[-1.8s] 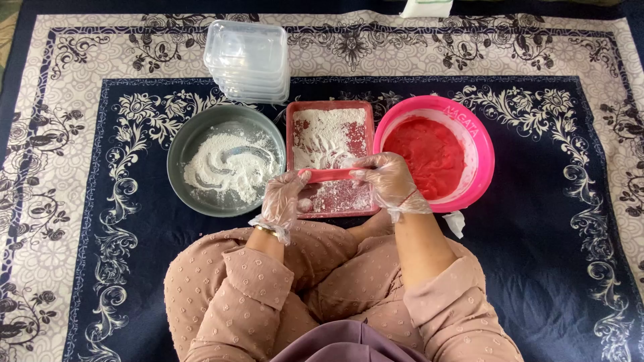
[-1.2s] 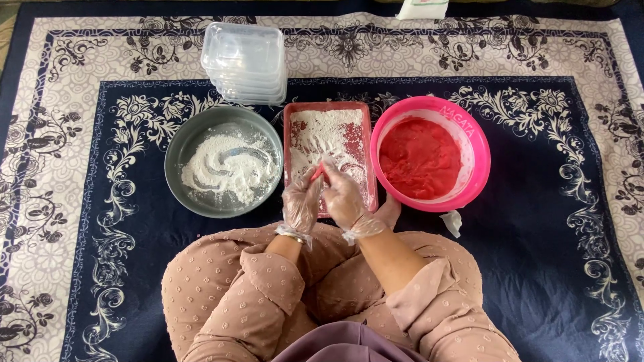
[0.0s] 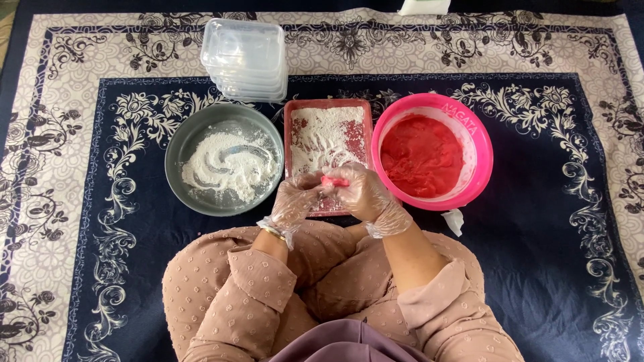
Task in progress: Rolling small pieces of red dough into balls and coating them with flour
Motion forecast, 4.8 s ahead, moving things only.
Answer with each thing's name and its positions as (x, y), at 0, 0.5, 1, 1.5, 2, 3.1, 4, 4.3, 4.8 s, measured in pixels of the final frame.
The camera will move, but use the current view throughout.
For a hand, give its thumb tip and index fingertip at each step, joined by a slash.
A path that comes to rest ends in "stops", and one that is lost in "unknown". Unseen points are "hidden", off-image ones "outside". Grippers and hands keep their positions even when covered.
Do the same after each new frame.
small piece of red dough: (334, 181) (329, 182) (326, 174) (322, 171) (318, 174) (332, 169) (325, 185) (329, 181) (322, 172)
left hand: (330, 189)/(322, 176) (333, 184)/(326, 178) (309, 170)/(306, 170) (326, 175)/(327, 172) (321, 177)/(320, 168) (317, 171)/(317, 168) (329, 193)/(324, 186) (328, 187)/(325, 181) (331, 177)/(323, 158)
right hand: (321, 193)/(315, 182) (317, 188)/(317, 177) (344, 171)/(349, 162) (320, 180)/(316, 172) (325, 178)/(331, 147) (342, 170)/(347, 151) (310, 192)/(309, 178) (336, 185)/(334, 172) (323, 178)/(322, 158)

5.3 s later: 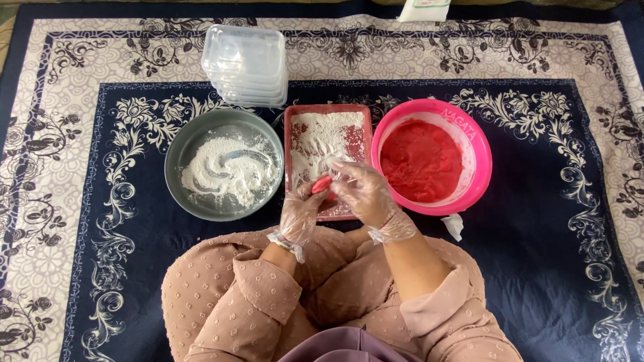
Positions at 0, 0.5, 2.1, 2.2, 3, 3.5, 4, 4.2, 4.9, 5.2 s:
small piece of red dough: (321, 184) (328, 185) (324, 184) (334, 189) hidden hidden (326, 213) (322, 217) (315, 201) (311, 199)
left hand: (329, 193)/(326, 175) (328, 175)/(337, 172) (315, 185)/(315, 184) (331, 196)/(326, 208) (282, 241)/(295, 180) (290, 160)/(352, 179) (292, 175)/(341, 175) (301, 188)/(327, 188) (297, 173)/(337, 182) (285, 174)/(303, 166)
right hand: (327, 184)/(331, 159) (327, 190)/(324, 180) (335, 170)/(342, 145) (317, 178)/(326, 147) (281, 234)/(280, 185) (293, 232)/(292, 170) (340, 173)/(329, 155) (307, 218)/(306, 169) (294, 203)/(296, 176) (304, 207)/(295, 186)

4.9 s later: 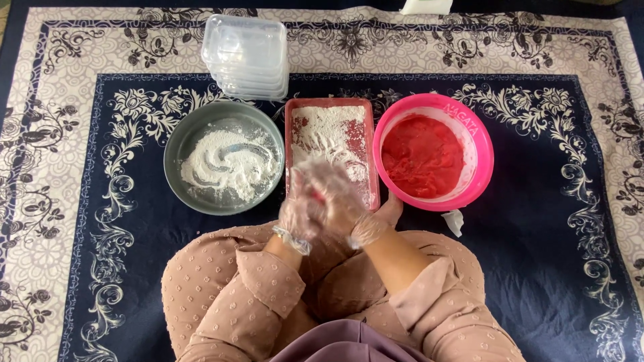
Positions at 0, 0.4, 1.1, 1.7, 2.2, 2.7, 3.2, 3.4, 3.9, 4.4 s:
small piece of red dough: (316, 195) (312, 194) (329, 168) (323, 184) (326, 174) hidden hidden hidden hidden (326, 178)
left hand: (298, 167)/(337, 177) (286, 168)/(304, 161) (284, 162)/(291, 156) (293, 163)/(292, 158) (322, 167)/(322, 158) (321, 179)/(327, 167) (301, 182)/(316, 161) (315, 182)/(325, 180) (306, 165)/(323, 158) (317, 170)/(324, 166)
right hand: (295, 197)/(297, 170) (305, 201)/(296, 180) (340, 160)/(338, 150) (325, 173)/(323, 175) (322, 166)/(320, 166) (316, 182)/(320, 159) (307, 191)/(315, 165) (316, 186)/(308, 174) (313, 184)/(290, 177) (321, 175)/(323, 176)

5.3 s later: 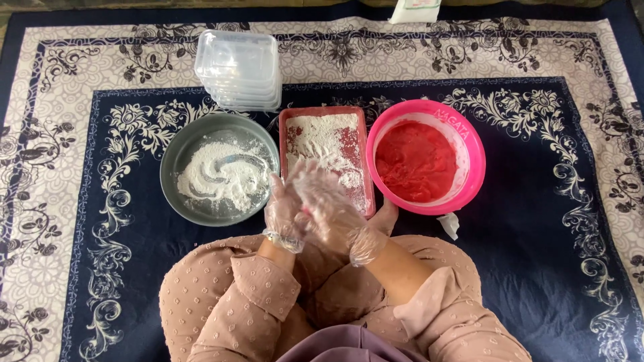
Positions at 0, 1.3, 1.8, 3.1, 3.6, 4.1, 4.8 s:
small piece of red dough: (305, 213) hidden (328, 190) hidden hidden hidden hidden
left hand: (275, 171)/(306, 163) (262, 166)/(298, 159) (309, 185)/(324, 187) (271, 174)/(315, 173) (268, 177)/(319, 170) (284, 165)/(332, 162) (301, 170)/(333, 171)
right hand: (313, 211)/(292, 172) (291, 211)/(322, 167) (313, 201)/(313, 185) (304, 215)/(304, 182) (303, 186)/(300, 160) (286, 245)/(277, 180) (318, 208)/(313, 164)

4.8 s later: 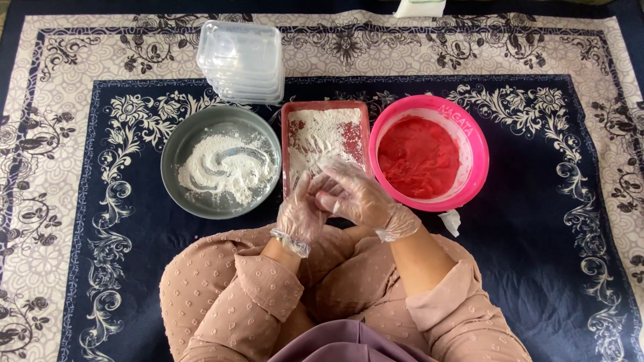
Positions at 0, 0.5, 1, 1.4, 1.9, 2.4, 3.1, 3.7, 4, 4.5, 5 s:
left hand: (304, 167)/(335, 169) (285, 173)/(310, 165) (298, 180)/(296, 181) (303, 203)/(299, 201) (308, 203)/(295, 198) (308, 205)/(304, 196) (306, 202)/(302, 195) (312, 172)/(309, 166) (310, 178)/(321, 174) (298, 165)/(300, 157) (303, 160)/(314, 166)
right hand: (320, 206)/(316, 162) (316, 203)/(304, 174) (319, 204)/(314, 199) (318, 207)/(316, 209) (321, 200)/(318, 197) (321, 209)/(317, 212) (319, 210)/(315, 204) (312, 182)/(307, 177) (310, 187)/(314, 181) (302, 195)/(301, 164) (308, 192)/(309, 191)

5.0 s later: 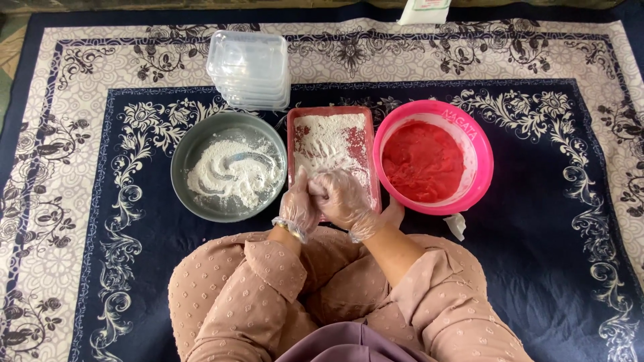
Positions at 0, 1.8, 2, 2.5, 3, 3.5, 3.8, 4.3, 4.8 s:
left hand: (309, 162)/(319, 167) (314, 167)/(325, 164) (311, 177)/(323, 179) (333, 182)/(327, 174) (322, 184)/(322, 181) (320, 183)/(325, 184) (319, 180)/(322, 175) (304, 166)/(323, 166) (312, 173)/(326, 190)
right hand: (314, 193)/(314, 193) (316, 184)/(313, 156) (307, 194)/(313, 184) (319, 189)/(321, 187) (323, 186)/(324, 185) (331, 191)/(323, 183) (324, 182)/(320, 168) (313, 186)/(312, 164) (308, 187)/(303, 164)

